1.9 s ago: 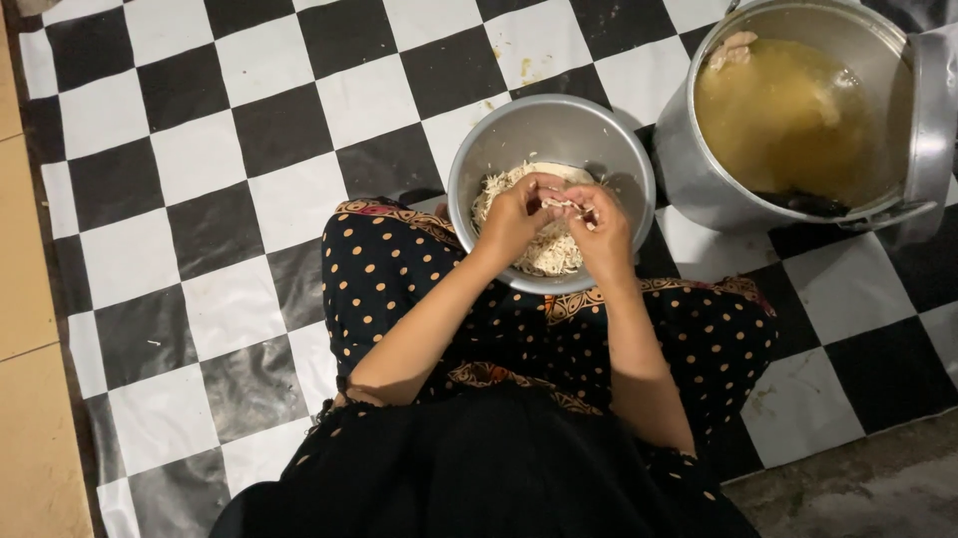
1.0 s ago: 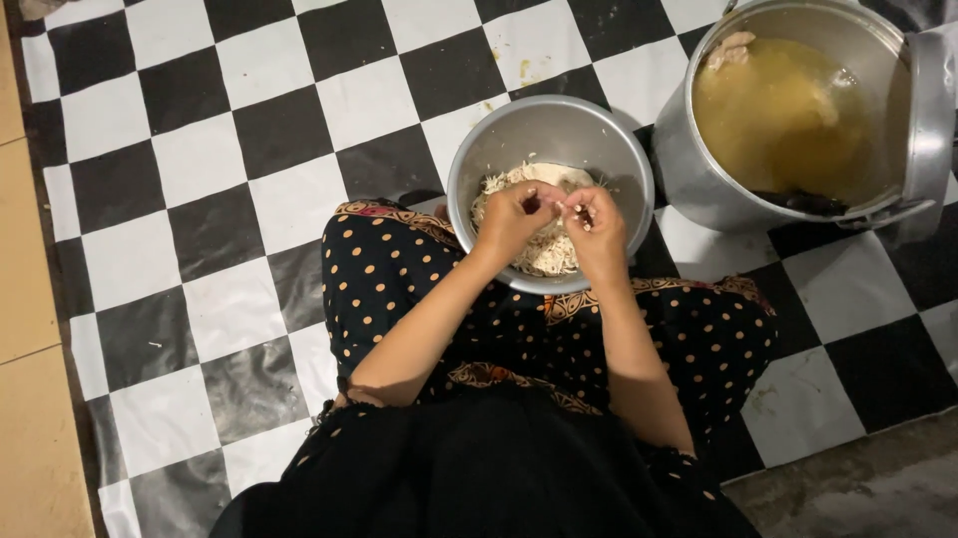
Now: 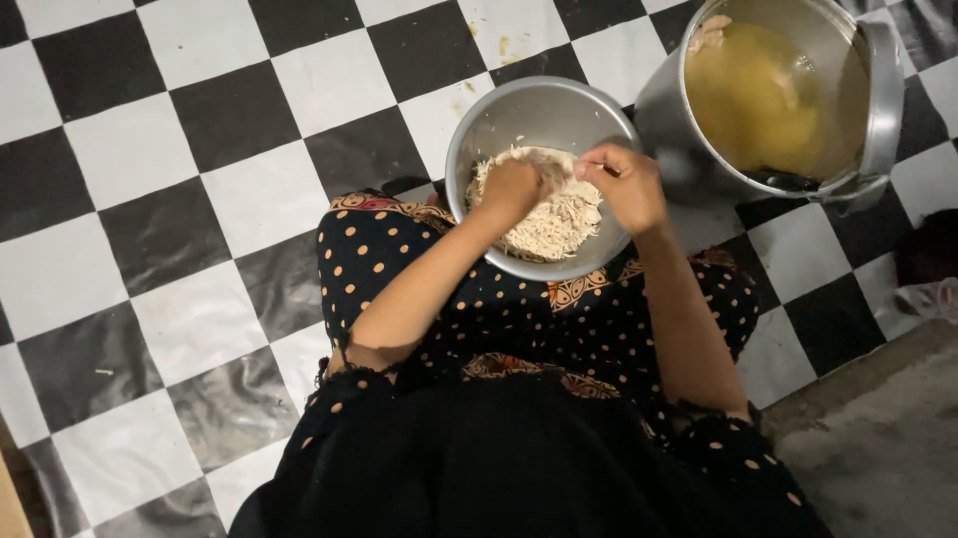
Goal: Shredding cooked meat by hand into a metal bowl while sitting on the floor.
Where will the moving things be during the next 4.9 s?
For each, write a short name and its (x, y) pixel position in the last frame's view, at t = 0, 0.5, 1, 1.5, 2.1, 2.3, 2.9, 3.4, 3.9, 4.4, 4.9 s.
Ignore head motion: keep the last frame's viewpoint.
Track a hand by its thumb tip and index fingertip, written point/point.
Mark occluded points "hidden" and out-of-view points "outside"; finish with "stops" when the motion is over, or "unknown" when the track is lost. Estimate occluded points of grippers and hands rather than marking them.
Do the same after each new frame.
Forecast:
piece of pale cooked chicken: (557, 176) (565, 190) (578, 175) (582, 202) (598, 182) (601, 180) (598, 181) (580, 195) (589, 193) (601, 191) (598, 192)
left hand: (542, 185)/(533, 193) (535, 179)/(534, 179) (553, 179)/(561, 172) (567, 204)/(566, 204) (581, 189)/(583, 178) (587, 192)/(590, 183) (590, 193)/(589, 179) (569, 205)/(561, 200) (572, 200)/(566, 196) (590, 209)/(588, 190) (588, 183)/(592, 174)
right hand: (576, 170)/(578, 162) (577, 199)/(578, 188) (592, 190)/(590, 174) (585, 225)/(581, 212) (610, 194)/(609, 179) (602, 192)/(609, 176) (602, 194)/(602, 181) (587, 213)/(583, 200) (615, 201)/(617, 179) (610, 206)/(612, 178) (616, 206)/(611, 197)

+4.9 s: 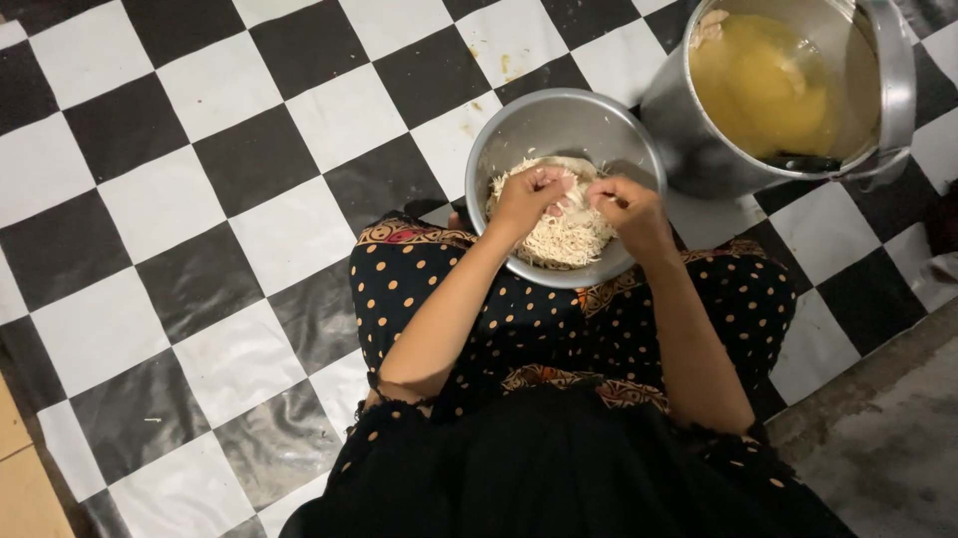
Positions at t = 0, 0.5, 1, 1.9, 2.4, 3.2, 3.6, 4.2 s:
left hand: (565, 184)/(567, 174) (574, 201)/(570, 174) stops

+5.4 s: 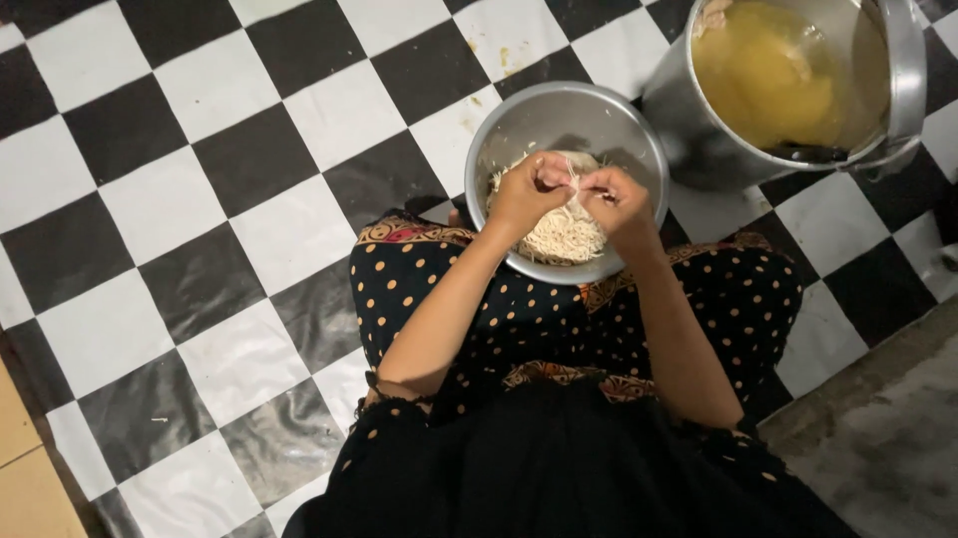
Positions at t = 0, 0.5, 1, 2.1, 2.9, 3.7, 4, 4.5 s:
piece of pale cooked chicken: (575, 182) (574, 187) (575, 185) (579, 186) (574, 186) (583, 195) (593, 186) (603, 184)
left hand: (573, 195)/(570, 168) (576, 199)/(571, 168) (572, 194)/(563, 145) (571, 195)/(563, 148) (574, 192)/(564, 147) (572, 197)/(564, 182) (569, 191)/(558, 182) (578, 192)/(575, 180)
right hand: (581, 199)/(581, 187) (581, 199)/(582, 189) (582, 198)/(579, 186) (600, 192)/(588, 184) (583, 194)/(577, 182) (593, 198)/(600, 185) (617, 193)/(616, 170) (624, 181)/(614, 167)

